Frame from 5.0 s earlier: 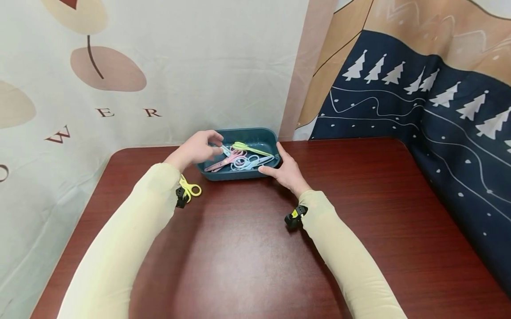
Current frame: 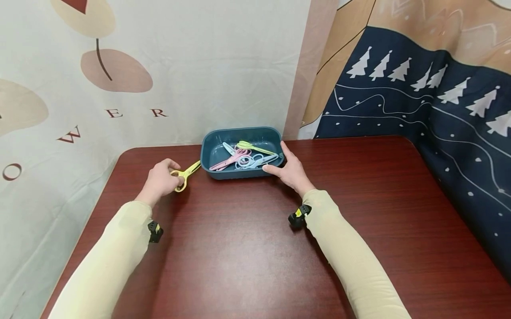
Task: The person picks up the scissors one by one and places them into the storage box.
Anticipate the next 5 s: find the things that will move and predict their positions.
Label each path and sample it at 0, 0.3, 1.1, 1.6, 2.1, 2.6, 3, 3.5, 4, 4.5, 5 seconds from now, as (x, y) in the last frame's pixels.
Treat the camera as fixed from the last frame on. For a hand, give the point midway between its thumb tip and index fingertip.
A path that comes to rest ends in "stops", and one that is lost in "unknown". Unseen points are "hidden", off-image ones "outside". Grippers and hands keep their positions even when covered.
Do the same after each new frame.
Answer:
yellow scissors: (184, 175) (183, 172) (175, 163) (171, 152) (174, 143) (183, 137) (195, 133) (208, 132) (219, 131) (232, 130) (241, 139)
left hand: (172, 175) (168, 169) (157, 155) (153, 145) (157, 135) (165, 128) (178, 122) (191, 120) (203, 119) (217, 119) (226, 129)

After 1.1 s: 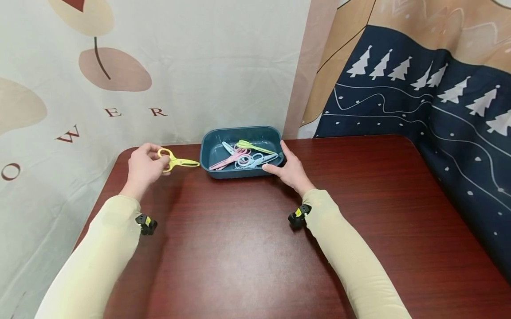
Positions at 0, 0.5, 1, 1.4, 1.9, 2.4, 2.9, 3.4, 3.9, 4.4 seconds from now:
yellow scissors: (175, 162) (171, 152) (173, 142) (182, 137) (194, 133) (207, 131) (219, 130) (231, 130) (241, 139) (239, 145)
left hand: (157, 155) (153, 144) (156, 134) (164, 128) (177, 122) (190, 119) (203, 118) (217, 119) (226, 128) (222, 136)

